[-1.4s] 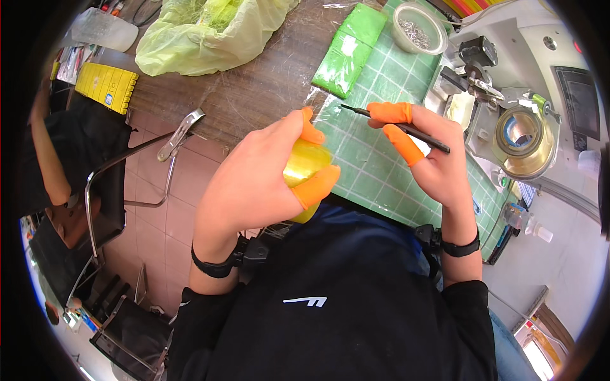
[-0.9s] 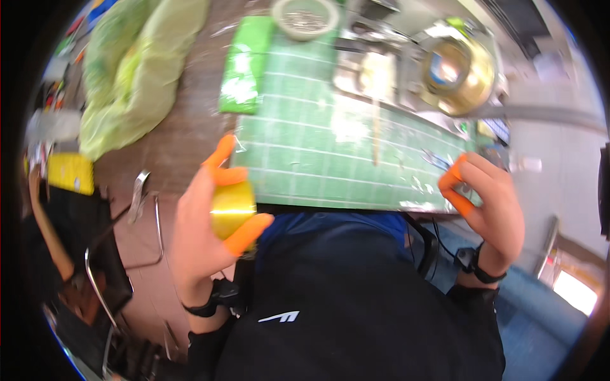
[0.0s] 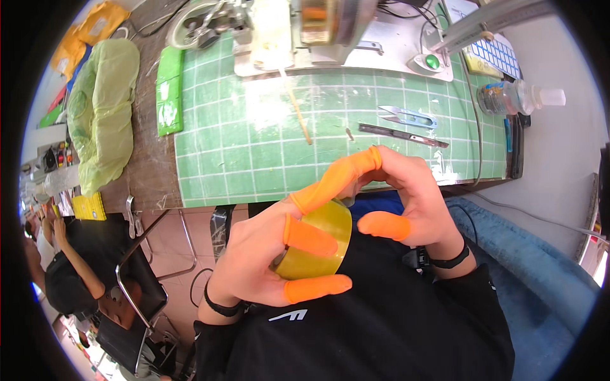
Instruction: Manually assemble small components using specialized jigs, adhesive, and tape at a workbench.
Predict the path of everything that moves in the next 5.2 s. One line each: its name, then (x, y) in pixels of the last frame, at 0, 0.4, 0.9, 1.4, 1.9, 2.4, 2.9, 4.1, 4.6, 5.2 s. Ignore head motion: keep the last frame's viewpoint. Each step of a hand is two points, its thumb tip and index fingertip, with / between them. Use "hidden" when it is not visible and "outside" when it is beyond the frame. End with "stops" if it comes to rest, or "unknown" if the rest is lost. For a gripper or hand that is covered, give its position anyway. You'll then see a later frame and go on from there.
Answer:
yellowish roll of clear tape: (315, 243) (361, 217) (365, 196) (362, 186) (372, 184) (354, 157) (337, 158) (491, 99) stops
left hand: (339, 291)/(325, 250) (374, 243)/(363, 203) (366, 205)/(375, 182) (353, 198)/(370, 187) (356, 211)/(364, 174) (355, 201)/(363, 181) (346, 193)/(336, 178) (264, 244)/(232, 206) (279, 200)/(286, 172) (294, 207)/(290, 180)
right hand: (349, 233)/(336, 175) (402, 168)/(398, 154) (383, 212)/(400, 192) (393, 243)/(401, 168) (395, 174)/(400, 156) (382, 212)/(392, 195) (368, 207)/(381, 136) (485, 108)/(510, 96) (447, 168)/(448, 154) (330, 223)/(322, 218)

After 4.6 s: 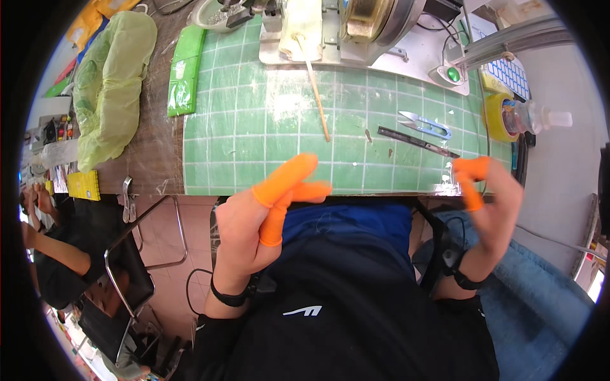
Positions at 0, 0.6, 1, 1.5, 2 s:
slim black utility knife: (417, 142) (417, 142) (417, 142) (408, 163) (435, 202)
left hand: (295, 193)/(307, 164) (308, 202)/(309, 173) (366, 173)/(382, 153) (399, 162)/(411, 150) (414, 220)/(431, 184)
right hand: (461, 178)/(464, 165) (336, 225)/(329, 219) (432, 225)/(437, 223) (526, 207)/(526, 199) (516, 191)/(526, 180)

